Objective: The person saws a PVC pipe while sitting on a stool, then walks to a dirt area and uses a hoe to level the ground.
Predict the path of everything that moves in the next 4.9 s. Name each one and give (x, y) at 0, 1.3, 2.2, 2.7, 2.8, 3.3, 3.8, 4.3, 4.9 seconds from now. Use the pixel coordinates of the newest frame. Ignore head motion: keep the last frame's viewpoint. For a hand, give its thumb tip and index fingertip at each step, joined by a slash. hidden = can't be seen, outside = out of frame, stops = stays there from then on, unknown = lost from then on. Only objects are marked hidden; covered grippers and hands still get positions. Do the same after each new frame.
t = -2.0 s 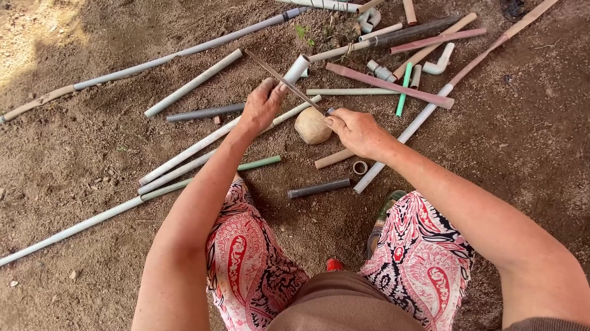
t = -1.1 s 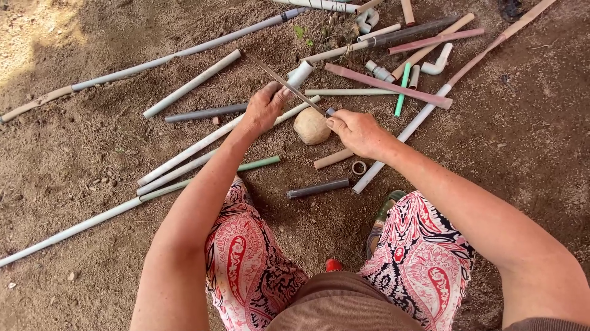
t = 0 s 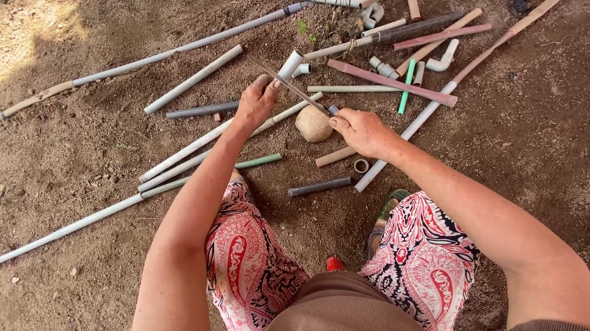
pale blue PVC pipe with elbow fitting: (289, 67) (303, 84) (298, 78) (305, 87) (307, 89) (306, 90) (299, 77) (299, 75) (299, 52)
thin metal saw blade: (291, 86) (297, 91) (295, 89) (301, 92) (300, 89) (301, 90) (298, 78) (297, 87) (302, 71)
left hand: (282, 80)/(282, 88) (299, 94)/(296, 100) (292, 91)/(290, 96) (303, 99)/(299, 105) (304, 98)/(300, 104) (299, 103)/(297, 106) (294, 88)/(292, 96) (292, 85)/(291, 100) (293, 63)/(293, 86)
right hand: (334, 125)/(334, 128) (338, 123)/(336, 127) (336, 125)/(336, 127) (338, 122)/(338, 125) (339, 121)/(340, 124) (340, 122)/(340, 125) (345, 118)/(342, 121) (338, 124)/(338, 125) (353, 114)/(347, 116)

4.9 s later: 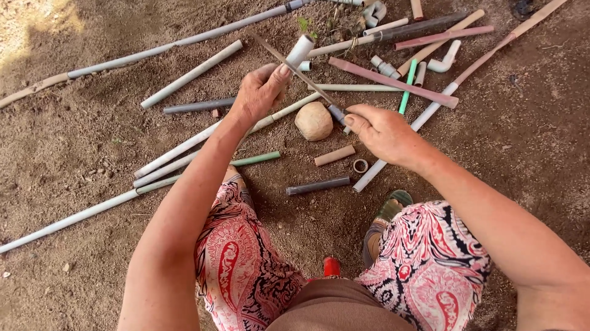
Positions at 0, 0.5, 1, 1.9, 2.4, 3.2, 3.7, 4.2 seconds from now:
pale blue PVC pipe with elbow fitting: (297, 54) (221, 133) (259, 146) (259, 141) (259, 143) (263, 142) stops
thin metal saw blade: (299, 74) (357, 59) (347, 100) (340, 121) (332, 120) (323, 97) (331, 109) (330, 111)
left hand: (290, 66)/(290, 89) (303, 82)/(298, 94) (321, 119)/(312, 116) stops
right hand: (350, 119)/(344, 121) (377, 97)/(374, 94) (364, 135)/(361, 130) (358, 149)/(355, 144) (350, 152)/(346, 145) (332, 121)/(330, 113) (345, 141)/(342, 131) (343, 143)/(340, 134)

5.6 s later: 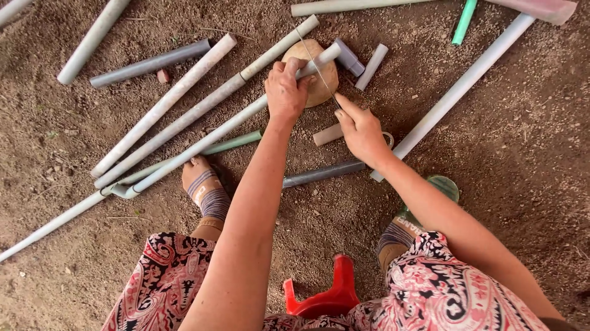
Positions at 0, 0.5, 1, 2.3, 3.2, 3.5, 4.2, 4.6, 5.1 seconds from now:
thin metal saw blade: (315, 64) (308, 54) (323, 83) (325, 85) (318, 68) (310, 53) (307, 50) (320, 72) (324, 81)
right hand: (338, 113)/(338, 93) (331, 97)/(329, 77) (346, 145)/(347, 122) (350, 145)/(351, 123) (339, 122)/(341, 100) (334, 104)/(330, 81) (328, 99)/(327, 75) (344, 136)/(344, 111) (346, 144)/(348, 118)

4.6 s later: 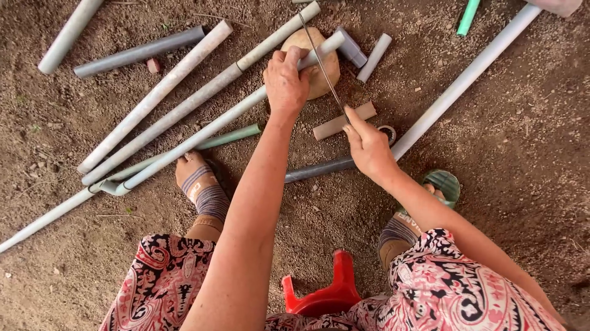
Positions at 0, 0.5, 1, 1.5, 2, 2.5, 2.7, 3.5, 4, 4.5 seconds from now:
thin metal saw blade: (322, 64) (326, 74) (311, 44) (312, 46) (323, 66) (319, 61) (324, 67) (318, 57) (326, 75) (319, 62)
right hand: (346, 132)/(347, 106) (349, 140)/(351, 113) (335, 102)/(336, 78) (335, 99)/(336, 74) (348, 135)/(350, 109) (343, 124)/(345, 97) (349, 135)/(349, 108) (342, 112)/(342, 87) (352, 143)/(352, 118) (342, 119)/(342, 91)

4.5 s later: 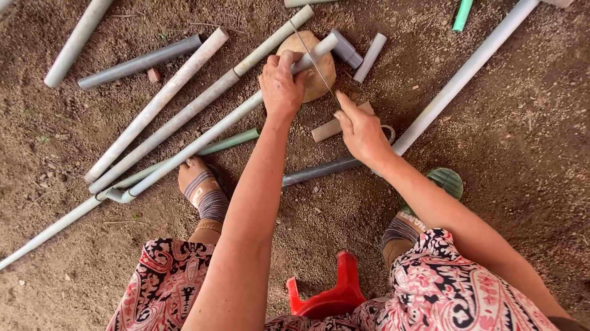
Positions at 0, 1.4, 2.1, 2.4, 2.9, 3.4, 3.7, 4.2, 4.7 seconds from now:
thin metal saw blade: (313, 63) (314, 61) (316, 76) (305, 49) (306, 67) (311, 67) (303, 52) (313, 67) (316, 76)
right hand: (339, 118)/(337, 91) (338, 119)/(338, 92) (345, 137)/(345, 110) (331, 101)/(330, 75) (335, 113)/(330, 91) (338, 120)/(337, 100) (332, 105)/(329, 84) (342, 121)/(339, 98) (343, 140)/(343, 115)

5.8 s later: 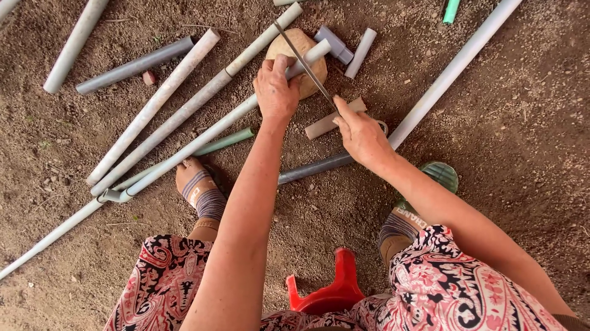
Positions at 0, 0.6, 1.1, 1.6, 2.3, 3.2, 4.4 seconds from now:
right hand: (335, 122)/(332, 97) (336, 125)/(334, 102) (342, 133)/(339, 109) (337, 132)/(336, 107) (341, 136)/(339, 110) (338, 124)/(336, 99) (341, 130)/(340, 105)

